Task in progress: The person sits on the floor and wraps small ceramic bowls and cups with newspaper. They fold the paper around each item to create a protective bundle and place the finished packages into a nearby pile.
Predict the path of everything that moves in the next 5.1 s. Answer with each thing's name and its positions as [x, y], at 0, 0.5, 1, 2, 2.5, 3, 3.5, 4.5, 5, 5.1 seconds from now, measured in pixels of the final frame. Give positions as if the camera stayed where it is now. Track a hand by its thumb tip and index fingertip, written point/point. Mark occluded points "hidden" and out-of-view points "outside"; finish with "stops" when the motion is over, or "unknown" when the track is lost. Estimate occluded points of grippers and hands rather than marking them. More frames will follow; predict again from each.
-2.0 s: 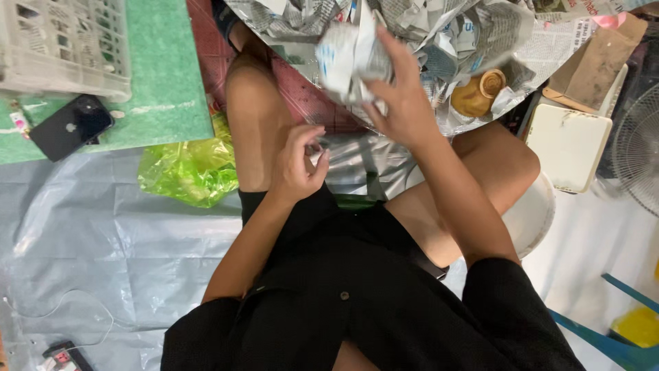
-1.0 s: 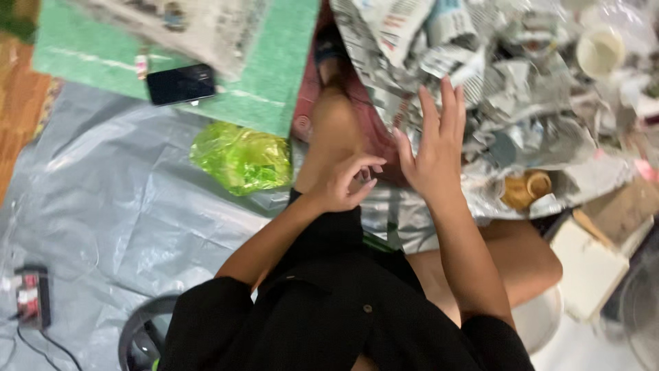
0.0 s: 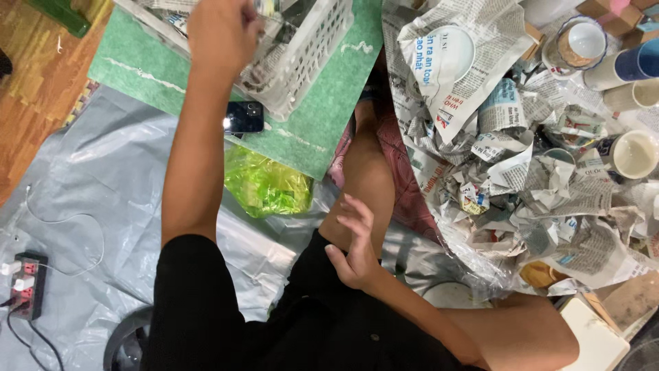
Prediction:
newspaper sheet with blue headline: hidden hidden [471, 300] [446, 291] [447, 279] [447, 256] [425, 337] [444, 276] [428, 249] [428, 246]
left hand: [258, 25]/[250, 19] outside [438, 324]/[443, 324] [437, 273]/[442, 281] [434, 291]/[436, 282] [394, 244]/[396, 234] [423, 311]/[412, 250] [414, 336]/[430, 275] [396, 270]/[418, 262] [395, 266]/[415, 261]
right hand: [330, 242]/[343, 215] [351, 252]/[368, 230] [498, 324]/[499, 251] [480, 286]/[488, 281] [466, 292]/[466, 286] [498, 316]/[489, 307] [482, 311]/[474, 295] [496, 307]/[484, 294] [400, 293]/[455, 273] [401, 290]/[455, 271]

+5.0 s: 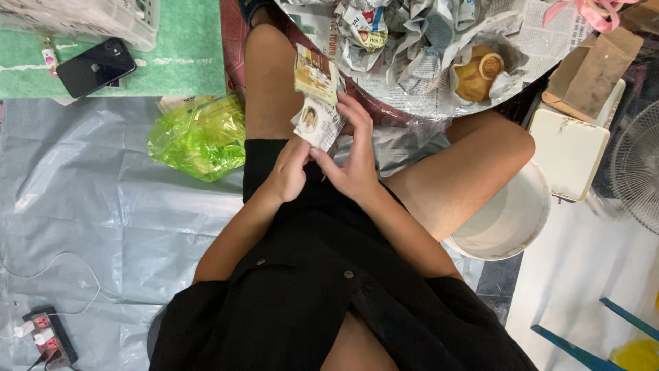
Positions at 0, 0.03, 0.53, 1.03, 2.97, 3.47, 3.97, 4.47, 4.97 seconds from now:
newspaper sheet with blue headline: [317, 100] [319, 99] [298, 115] [284, 128] [272, 112] [265, 122] [293, 111] [298, 108] [304, 113]
small white ceramic cup: hidden hidden hidden hidden hidden [285, 95] [276, 114] stops
left hand: [305, 139]/[328, 126] [306, 138]/[329, 128] [260, 110]/[270, 111] [284, 123]/[272, 107] [315, 113]/[314, 104] [327, 168]/[326, 142] [245, 145]/[241, 142] [243, 120]/[239, 107] [285, 141]/[273, 119]
right hand: [310, 154]/[341, 103] [311, 152]/[340, 102] [364, 119]/[357, 108] [332, 120]/[331, 115] outside [295, 129]/[302, 113] [289, 144]/[292, 128] [288, 145]/[293, 129] [339, 129]/[347, 116]

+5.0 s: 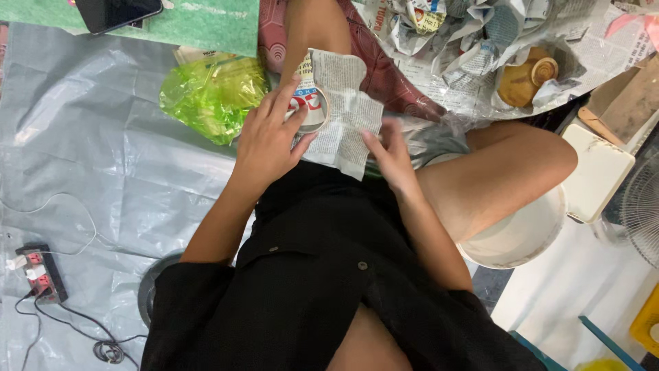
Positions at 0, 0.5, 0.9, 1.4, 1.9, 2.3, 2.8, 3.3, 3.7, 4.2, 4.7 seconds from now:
newspaper sheet with blue headline: [335, 111] [316, 101] [308, 123] [318, 112] [314, 101] [315, 107] [314, 112] [314, 114] [335, 113] outside hidden
left hand: [312, 139]/[303, 114] [301, 149]/[299, 127] [285, 165]/[268, 159] [315, 173]/[300, 133] [308, 134]/[299, 123] [315, 136]/[305, 122] [316, 140]/[307, 126] [305, 148]/[308, 129] [317, 142]/[321, 130] outside unknown
right hand: [367, 132]/[377, 119] [312, 159]/[304, 123] [329, 160]/[308, 129] [339, 144]/[320, 127] [315, 123]/[333, 105] [318, 98]/[317, 74] [316, 114]/[317, 87] [315, 120]/[331, 93] [340, 114]/[351, 87] [472, 80]/[487, 30] [451, 76]/[462, 42]

